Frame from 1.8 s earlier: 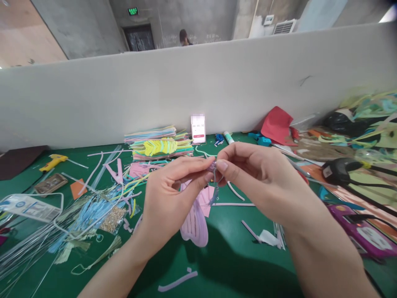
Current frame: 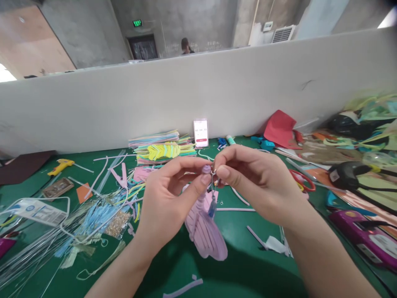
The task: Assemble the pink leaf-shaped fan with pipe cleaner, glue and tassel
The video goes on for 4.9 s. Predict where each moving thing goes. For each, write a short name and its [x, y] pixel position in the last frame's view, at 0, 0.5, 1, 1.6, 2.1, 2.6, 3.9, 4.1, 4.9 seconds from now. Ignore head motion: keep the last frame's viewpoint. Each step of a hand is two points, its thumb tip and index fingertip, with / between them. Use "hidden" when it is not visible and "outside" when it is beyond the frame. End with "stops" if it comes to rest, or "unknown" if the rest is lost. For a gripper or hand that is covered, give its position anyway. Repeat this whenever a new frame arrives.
pink-lilac leaf-shaped fan: [203, 229] [202, 227] [203, 231] [216, 228] [216, 231] [211, 240] [210, 242] stops
light blue tassel: [212, 205] [214, 203] [207, 200] [229, 200] [222, 198] [219, 197] [221, 202] [222, 205] [216, 208]
left hand: [214, 176]/[214, 167] [201, 167]/[201, 168] [204, 166]/[203, 172] [226, 175]/[226, 170] [221, 179]/[226, 172] [218, 180]/[219, 176] [226, 184]/[219, 180] [227, 184]/[220, 179] [221, 178]/[206, 172]
right hand: [214, 168]/[217, 177] [210, 168]/[215, 176] [205, 166]/[212, 175] [223, 166]/[228, 179] [226, 170]/[234, 178] [221, 170]/[223, 175] [221, 178]/[235, 187] [222, 179]/[234, 186] [229, 173]/[231, 181]

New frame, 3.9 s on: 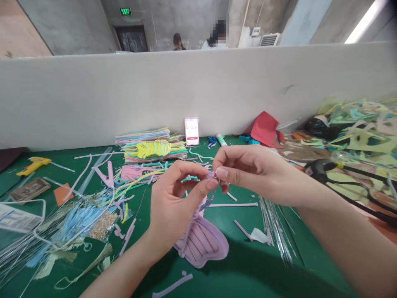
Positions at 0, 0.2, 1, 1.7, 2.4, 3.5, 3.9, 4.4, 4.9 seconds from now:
pink-lilac leaf-shaped fan: [200, 238] [200, 239] [199, 239] [185, 197] [133, 192] [150, 181] [155, 185] [187, 197] [184, 198]
light blue tassel: [210, 199] [211, 201] [205, 204] [210, 212] [211, 216] [209, 218] [207, 224] [220, 252] [223, 261]
left hand: [216, 181]/[209, 178] [216, 181]/[209, 176] [211, 175]/[196, 170] [212, 190]/[215, 191] [198, 197]/[210, 203] [200, 203]/[209, 214] [200, 215]/[202, 225] [210, 254]/[212, 254] [211, 267]/[213, 268]
right hand: [210, 175]/[224, 183] [211, 176]/[223, 183] [219, 170]/[221, 178] [226, 189]/[218, 192] [215, 192]/[216, 200] [218, 205]/[222, 215] [214, 215]/[212, 220] [288, 172]/[301, 185] [274, 175]/[286, 184]

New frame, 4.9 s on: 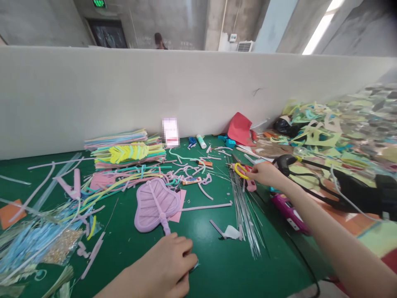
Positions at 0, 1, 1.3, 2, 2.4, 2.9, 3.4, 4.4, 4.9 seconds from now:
pink-lilac leaf-shaped fan: [158, 204] [155, 206] [154, 207] [153, 209] [153, 209] [150, 211] [147, 203] [155, 185] [152, 186]
light blue tassel: [195, 265] [195, 264] [193, 265] [167, 244] outside outside outside [131, 283] [135, 263]
pink hot glue gun: [253, 177] [249, 163] [199, 184] [204, 193] [205, 197] [176, 210] [170, 207] [182, 193] [193, 208]
scissors with red and yellow handles: [242, 170] [214, 185] stops
left hand: [184, 274]/[185, 275] [185, 268]/[184, 272] [182, 272]/[182, 275] [149, 246]/[147, 256] outside [145, 286]/[136, 294] [135, 273]/[135, 279] [152, 231]/[152, 234] [149, 226]/[145, 232]
right hand: [246, 173]/[255, 181] [246, 176]/[252, 177] [203, 196]/[203, 200] [198, 204]/[204, 207] [196, 207]/[210, 215] [162, 237]/[171, 224] [149, 230]/[157, 217] [171, 204]/[177, 205] [184, 221]/[195, 235]

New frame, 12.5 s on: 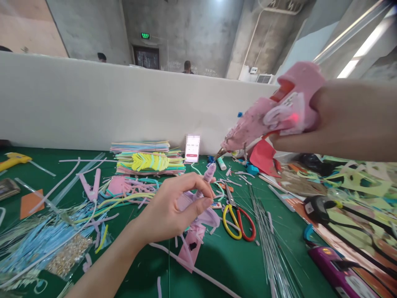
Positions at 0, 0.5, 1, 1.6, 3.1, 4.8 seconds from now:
pink-lilac leaf-shaped fan: [202, 209] [203, 210] [198, 214] [200, 214] [190, 222] [193, 222]
light blue tassel: hidden hidden hidden [193, 227] [162, 197] hidden
pink hot glue gun: [279, 112] [265, 183] [259, 217] [272, 242] stops
left hand: [210, 200]/[211, 203] [210, 199]/[211, 203] [207, 201]/[208, 204] [197, 208]/[197, 213] [200, 164]/[187, 179] unknown

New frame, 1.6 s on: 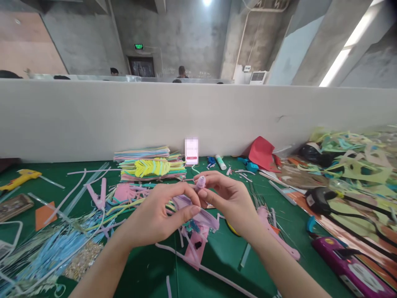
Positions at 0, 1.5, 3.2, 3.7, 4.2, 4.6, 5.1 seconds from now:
pink-lilac leaf-shaped fan: [200, 212] [191, 219] stops
light blue tassel: [194, 224] [163, 198] hidden hidden [173, 203] stops
left hand: [197, 207]/[197, 211] [194, 167]/[184, 181] unknown
right hand: [197, 192]/[197, 188] [188, 189]/[187, 190] [186, 191]/[186, 190] stops

